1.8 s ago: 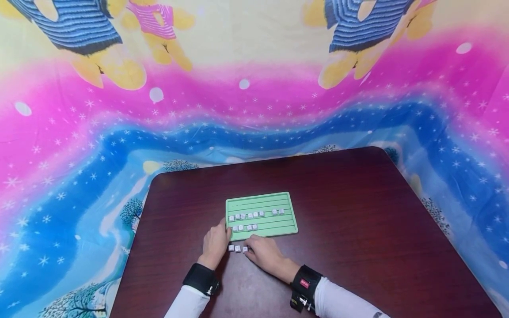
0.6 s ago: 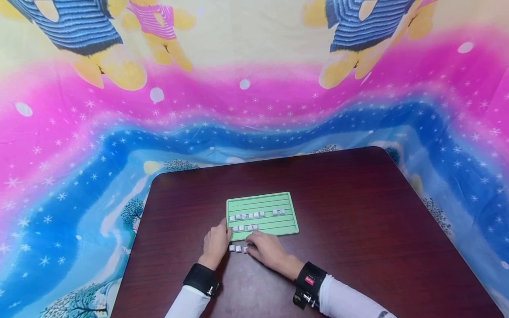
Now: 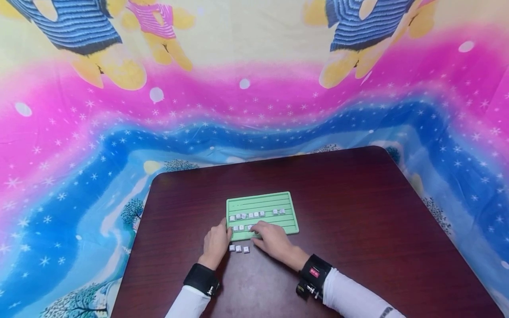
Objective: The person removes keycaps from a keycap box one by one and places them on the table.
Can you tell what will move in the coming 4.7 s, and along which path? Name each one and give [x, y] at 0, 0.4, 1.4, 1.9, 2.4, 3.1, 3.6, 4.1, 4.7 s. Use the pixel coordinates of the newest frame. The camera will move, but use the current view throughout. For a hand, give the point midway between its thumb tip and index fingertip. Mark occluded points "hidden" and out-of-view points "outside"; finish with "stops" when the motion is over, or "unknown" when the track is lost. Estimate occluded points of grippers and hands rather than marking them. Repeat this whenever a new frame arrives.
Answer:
right hand: [252, 236] [255, 231] [257, 227] stops

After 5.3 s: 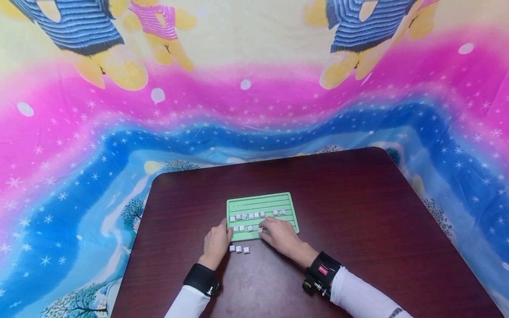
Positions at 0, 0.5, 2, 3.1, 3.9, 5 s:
white keycap: [261, 230] [260, 236] [257, 249] stops
right hand: [261, 232] [261, 237] [258, 251] [257, 250] [257, 245] [255, 232]

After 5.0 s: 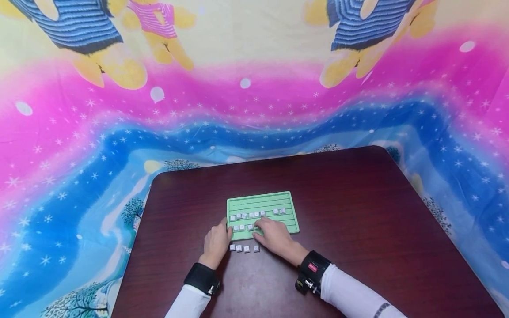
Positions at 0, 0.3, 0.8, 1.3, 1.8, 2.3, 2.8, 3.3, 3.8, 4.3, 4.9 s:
white keycap: [250, 227] [250, 227] [250, 227] [250, 227] [250, 227] [250, 227] [250, 226] [253, 226] [257, 226] [259, 226] [263, 229]

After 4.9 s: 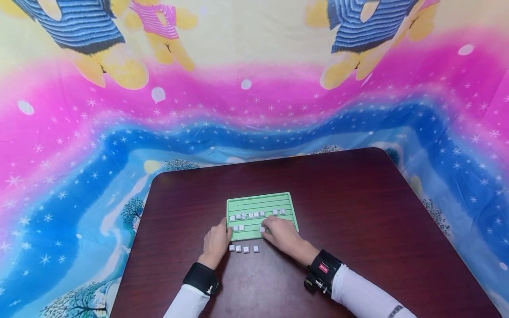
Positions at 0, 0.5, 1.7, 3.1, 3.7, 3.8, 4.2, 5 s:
white keycap: [262, 230] [265, 232] [268, 247] stops
right hand: [264, 231] [267, 234] [270, 250] [269, 246] [265, 239] [263, 238] [260, 236] [253, 233]

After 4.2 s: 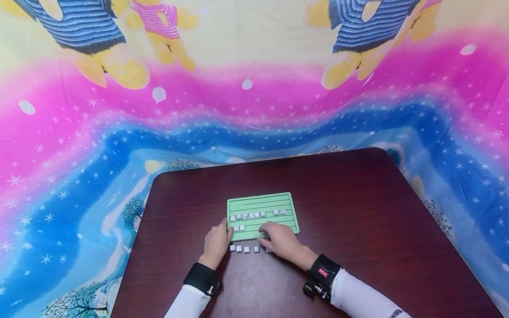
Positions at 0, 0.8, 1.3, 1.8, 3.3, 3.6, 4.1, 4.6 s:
right hand: [260, 236] [253, 233] [251, 231] [248, 228] stops

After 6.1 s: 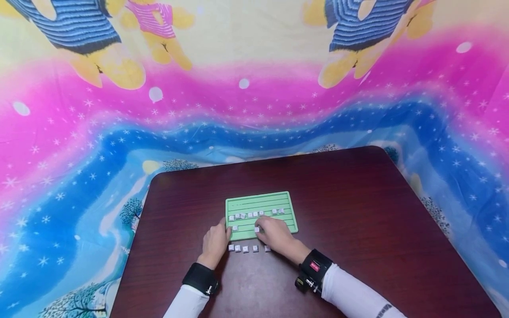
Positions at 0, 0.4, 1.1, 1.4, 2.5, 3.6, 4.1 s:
white keycap: [257, 229] [262, 230] [273, 235] [276, 238] [281, 246] [281, 247] hidden
right hand: [258, 231] [263, 232] [274, 237] [278, 240] [283, 250] [281, 246] [279, 243]

